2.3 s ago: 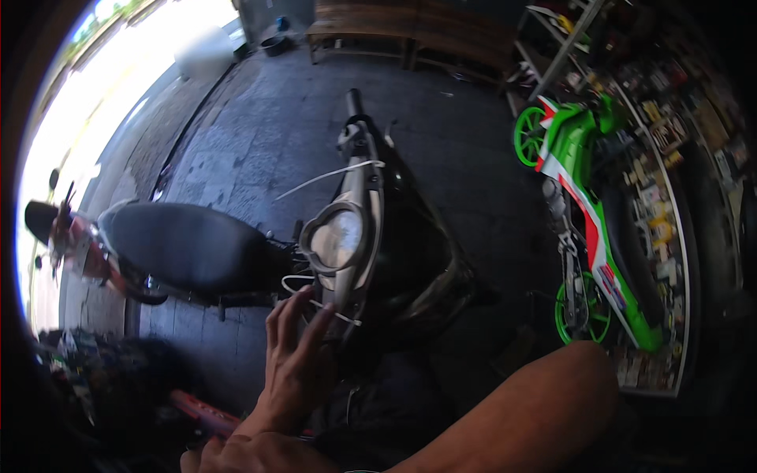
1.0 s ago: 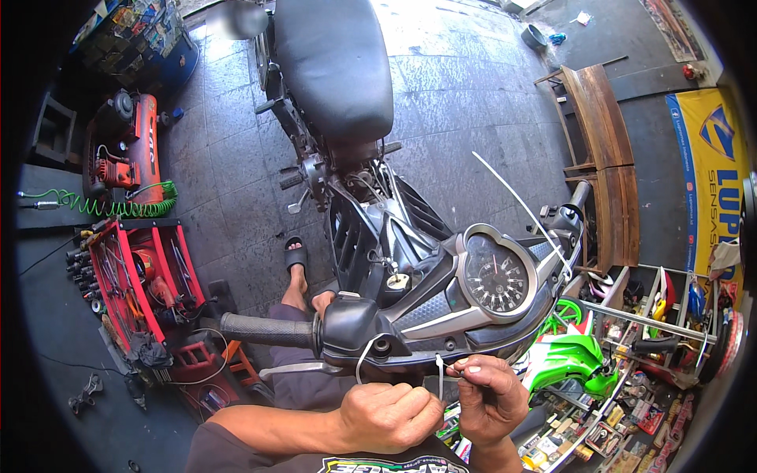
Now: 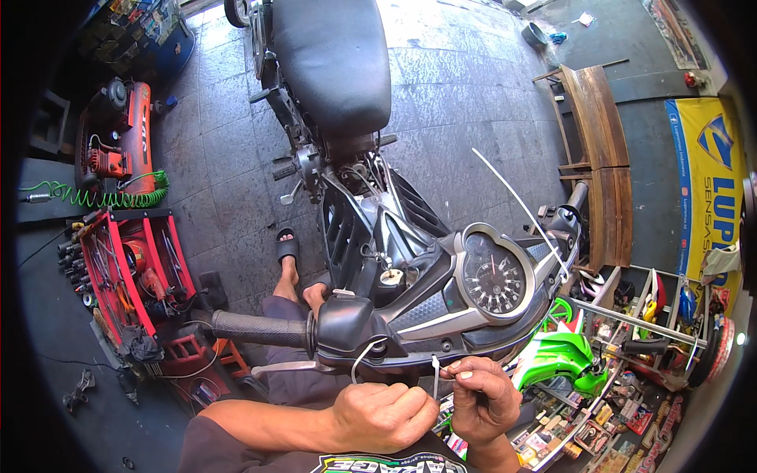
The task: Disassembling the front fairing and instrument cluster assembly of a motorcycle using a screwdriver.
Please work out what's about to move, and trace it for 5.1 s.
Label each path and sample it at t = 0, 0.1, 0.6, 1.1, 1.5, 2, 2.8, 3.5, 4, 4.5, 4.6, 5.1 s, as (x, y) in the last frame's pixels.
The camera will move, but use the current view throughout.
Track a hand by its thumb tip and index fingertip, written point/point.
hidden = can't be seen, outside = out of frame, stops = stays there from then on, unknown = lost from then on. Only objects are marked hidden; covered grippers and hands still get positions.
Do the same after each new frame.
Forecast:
left hand: (425, 407)/(412, 411) (416, 412)/(412, 411) (421, 409)/(413, 409) (426, 407)/(416, 406) (423, 409)/(415, 409) (425, 406)/(417, 405) (418, 402)/(418, 398) (419, 411)/(419, 406) (406, 427)/(413, 411) (404, 430)/(407, 419) (409, 427)/(411, 418) (381, 412)/(394, 403)

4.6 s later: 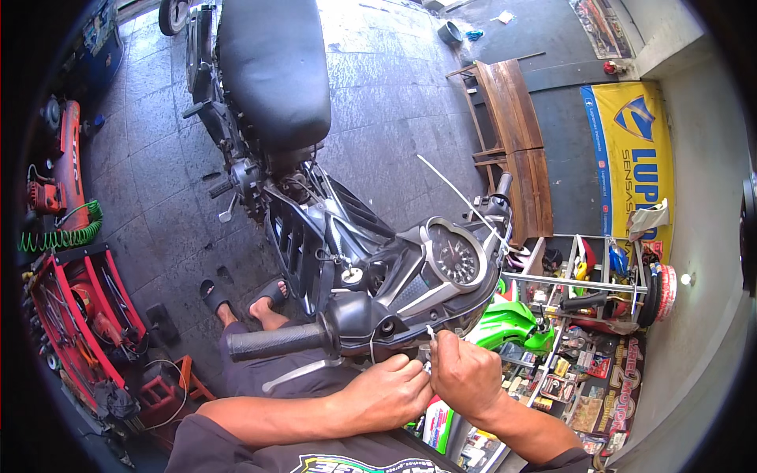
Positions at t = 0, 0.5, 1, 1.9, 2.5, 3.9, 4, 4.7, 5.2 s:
white zip tie: (428, 358) (421, 356) (456, 372) (319, 225) (311, 208) (369, 232) (375, 235) (339, 204) (316, 214)
left hand: (416, 398)/(415, 389) (391, 392)/(401, 379) (413, 333)/(416, 315) (390, 322)/(394, 306) (400, 294)/(391, 284) (403, 311)/(416, 301) (402, 311)/(416, 301) (399, 310)/(406, 302) (395, 309)/(400, 303)
right hand: (432, 345)/(443, 349) (445, 345)/(448, 326) (441, 340)/(435, 330) (459, 270)/(459, 262) (451, 267)/(452, 257) (402, 323)/(411, 315) (404, 325)/(412, 316) (398, 318)/(398, 317) (390, 317)/(399, 317)

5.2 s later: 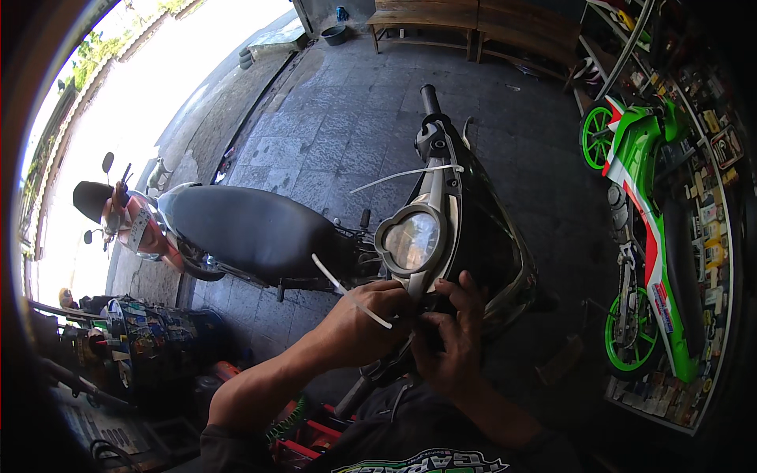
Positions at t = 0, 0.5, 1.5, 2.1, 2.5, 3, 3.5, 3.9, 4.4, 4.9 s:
white zip tie: (348, 296) (333, 292) (347, 290) (368, 291) (380, 303) (427, 323) (493, 365) (349, 301) stops
left hand: (407, 325)/(407, 317) (396, 322)/(396, 316) (413, 328)/(420, 316) (414, 324)/(421, 313) (417, 326)/(425, 313) (418, 324)/(423, 314) (400, 318)/(404, 310) (328, 323)/(327, 305) (550, 333)/(514, 286) (595, 260)/(582, 220)
right hand: (418, 329)/(425, 322) (415, 330)/(423, 323) (430, 333)/(438, 330) (432, 338)/(446, 337) (443, 344)/(446, 350) (461, 354)/(454, 364) (587, 361)/(567, 374) (621, 340)/(613, 332) (563, 335)/(560, 320) (612, 269)/(604, 255)

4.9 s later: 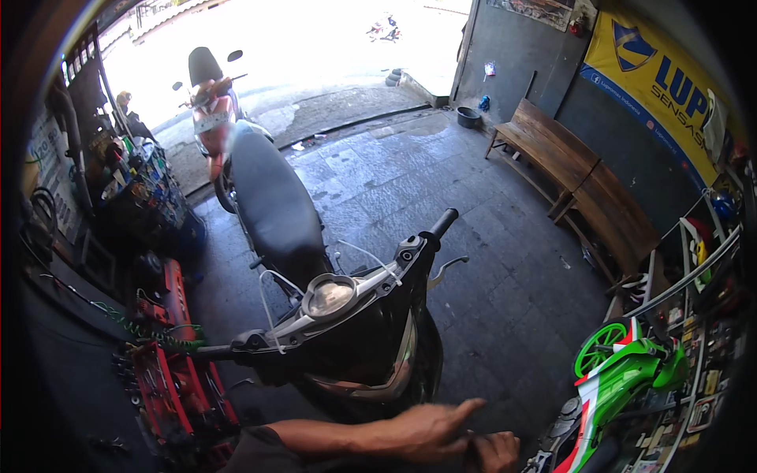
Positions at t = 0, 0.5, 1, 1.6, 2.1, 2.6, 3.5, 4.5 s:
white zip tie: (368, 253) (392, 279) (416, 304) (420, 307) (418, 306) (419, 310) stops
left hand: (459, 432)/(477, 396) (408, 282)/(404, 269) (429, 335)/(424, 334) (430, 347)/(431, 335) (432, 355)/(432, 336) (435, 358)/(435, 342) (438, 357)/(438, 335) (438, 350)/(439, 333)
right hand: (472, 453)/(475, 437) (489, 427)/(493, 419) (476, 330)/(474, 323) (436, 291)/(435, 283) (425, 295)/(425, 286) (423, 294)/(420, 284) (436, 305)/(427, 295) (438, 294)/(434, 289)

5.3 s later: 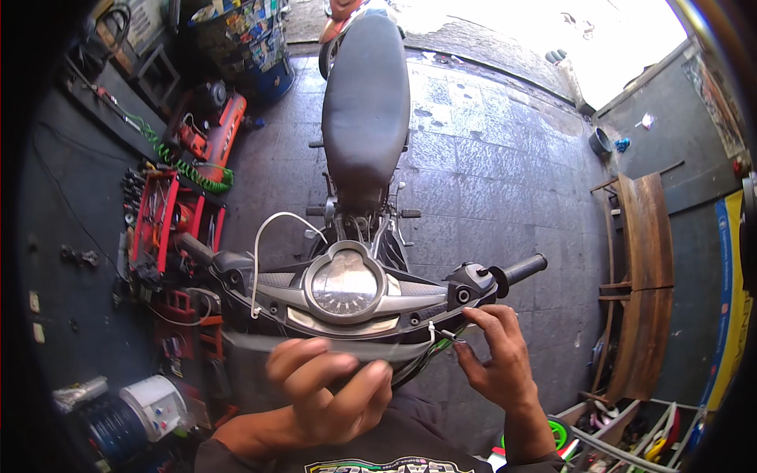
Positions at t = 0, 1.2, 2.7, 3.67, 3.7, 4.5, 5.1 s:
white zip tie: (408, 354) (451, 259) stops
left hand: (388, 384)/(387, 382) (399, 327)/(393, 310) (400, 324)/(386, 314) (400, 320)/(383, 311) (398, 319)/(380, 311) (332, 327)/(322, 339) (191, 296)/(194, 301)
right hand: (460, 349)/(469, 311) (437, 324)/(445, 294) (441, 316)/(443, 296) (437, 310)/(441, 299) (438, 310)/(442, 299) (451, 296)/(451, 287) (481, 303)/(483, 293)

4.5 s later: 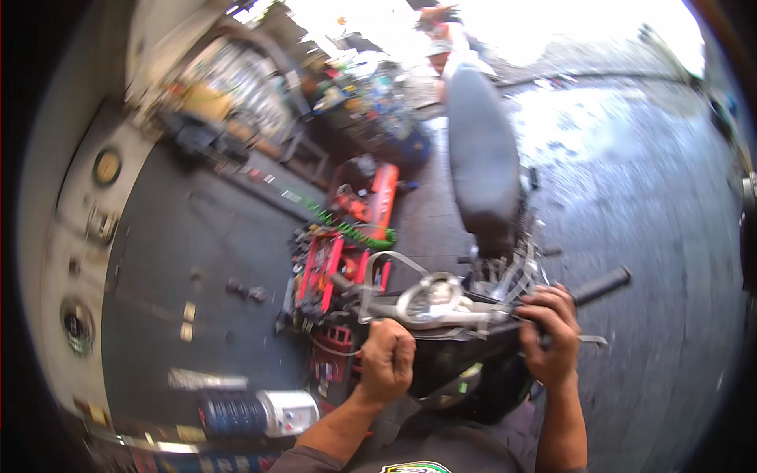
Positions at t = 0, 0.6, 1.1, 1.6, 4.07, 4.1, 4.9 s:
small thin screwdriver: hidden hidden hidden hidden (543, 386) (539, 375) (517, 333)
left hand: (415, 335)/(409, 345) (347, 324)/(350, 329) (354, 257)/(359, 263) (338, 234)/(334, 225) (459, 378)/(450, 365) (461, 362)/(453, 344) (477, 347)/(463, 330)
right hand: (531, 322)/(528, 312) (543, 326)/(553, 318) unknown

